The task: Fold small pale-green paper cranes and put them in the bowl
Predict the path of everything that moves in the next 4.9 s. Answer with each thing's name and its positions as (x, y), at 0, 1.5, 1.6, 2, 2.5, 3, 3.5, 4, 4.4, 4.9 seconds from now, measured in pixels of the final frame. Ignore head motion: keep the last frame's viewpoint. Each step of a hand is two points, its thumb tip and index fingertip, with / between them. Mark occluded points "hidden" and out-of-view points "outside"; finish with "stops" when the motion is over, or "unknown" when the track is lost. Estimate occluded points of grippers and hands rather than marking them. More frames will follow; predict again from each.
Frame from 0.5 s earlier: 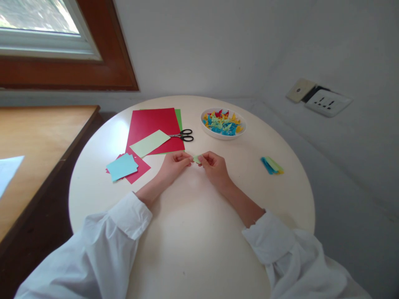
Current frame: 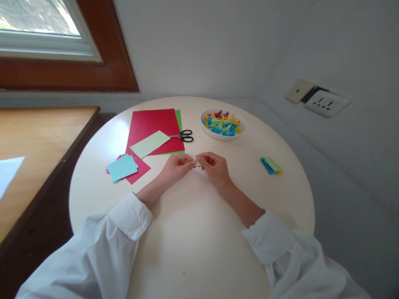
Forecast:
left hand: (197, 162)/(194, 167) (193, 157)/(193, 156) (193, 157)/(193, 157) (189, 161)/(193, 158) (196, 161)/(194, 158) (193, 158)/(192, 159) (194, 158)/(190, 155) (190, 159)/(192, 155) (191, 159)/(193, 153) (194, 160)/(194, 153)

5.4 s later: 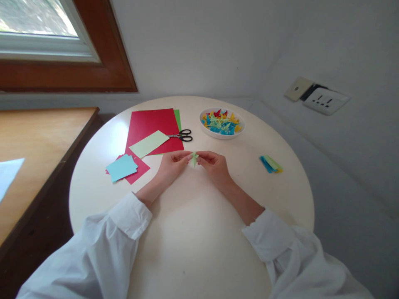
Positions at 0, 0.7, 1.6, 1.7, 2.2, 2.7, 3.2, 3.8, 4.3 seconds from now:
left hand: (194, 156)/(195, 154) (194, 156)/(195, 158) (194, 157)/(189, 163) (194, 157)/(189, 163) (196, 160)/(193, 163) (194, 157)/(189, 162) (190, 154)/(186, 159) (188, 153)/(185, 156) (186, 152)/(182, 156)
right hand: (195, 158)/(195, 155) (194, 157)/(194, 157) (195, 159)/(194, 161) (193, 159)/(194, 161) (191, 162)/(193, 166) (190, 164)/(194, 169) (190, 164)/(196, 171) (191, 165)/(198, 171) (194, 160)/(197, 166)

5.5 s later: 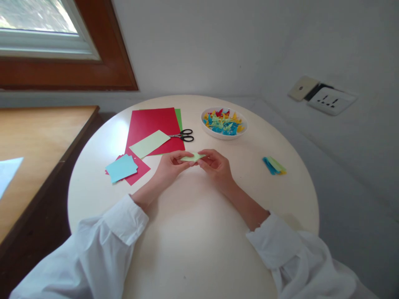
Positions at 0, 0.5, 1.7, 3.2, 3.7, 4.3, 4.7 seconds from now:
left hand: (196, 163)/(193, 157) (196, 162)/(195, 160) (193, 159)/(192, 162) (194, 157)/(185, 157) (195, 161)/(189, 155) (194, 159)/(185, 154) (196, 160)/(190, 148)
right hand: (197, 162)/(200, 155) (196, 162)/(197, 160) (195, 159)/(196, 162) (194, 157)/(203, 157) (194, 159)/(202, 159) (195, 159)/(201, 150) (198, 157)/(202, 150)

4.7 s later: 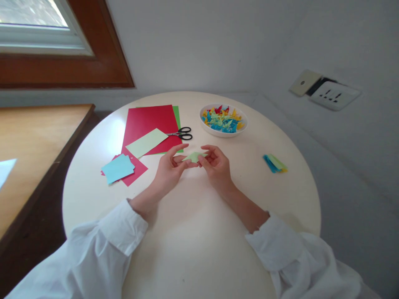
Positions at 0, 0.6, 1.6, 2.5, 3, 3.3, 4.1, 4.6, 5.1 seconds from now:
small pale-green folded paper: (194, 156) (190, 155) (192, 166) (194, 162) stops
left hand: (196, 160)/(189, 147) (194, 160)/(194, 164) (197, 166)/(192, 173) (197, 163)/(192, 170) (195, 160)/(193, 164) (195, 159)/(191, 157) stops
right hand: (198, 156)/(202, 149) (197, 156)/(198, 154) (192, 159)/(193, 148) (195, 158)/(196, 155) (197, 156)/(202, 155) (196, 157)/(202, 154) (193, 164)/(194, 161) stops

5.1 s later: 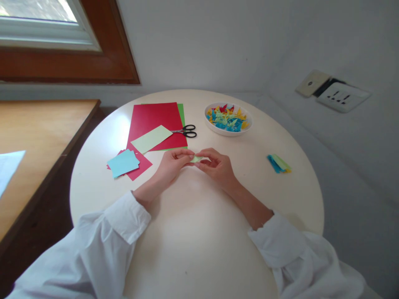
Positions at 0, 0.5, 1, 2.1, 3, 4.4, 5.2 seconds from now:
right hand: (195, 164)/(195, 157) (196, 164)/(196, 157) (195, 163)/(197, 161) (197, 160)/(197, 160) (197, 158)/(199, 158) (194, 158)/(207, 155) (200, 152)/(201, 154)

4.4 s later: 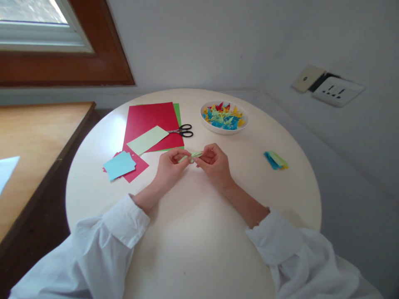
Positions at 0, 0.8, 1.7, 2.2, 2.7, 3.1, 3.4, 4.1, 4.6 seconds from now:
small pale-green folded paper: (193, 156) (194, 156) (199, 164) (197, 159) (194, 158) stops
left hand: (193, 158)/(191, 156) (197, 158)/(190, 155) (198, 158)/(196, 167) (196, 159)/(192, 168) (196, 159)/(195, 166) (197, 160)/(197, 159) (196, 159)/(196, 159) (194, 158)/(194, 163) (194, 158)/(193, 163)
right hand: (192, 158)/(204, 155) (197, 152)/(199, 154) (196, 153)/(205, 166) (202, 149)/(202, 163) (200, 154)/(196, 153) (199, 156)/(195, 154) (195, 158)/(194, 154) stops

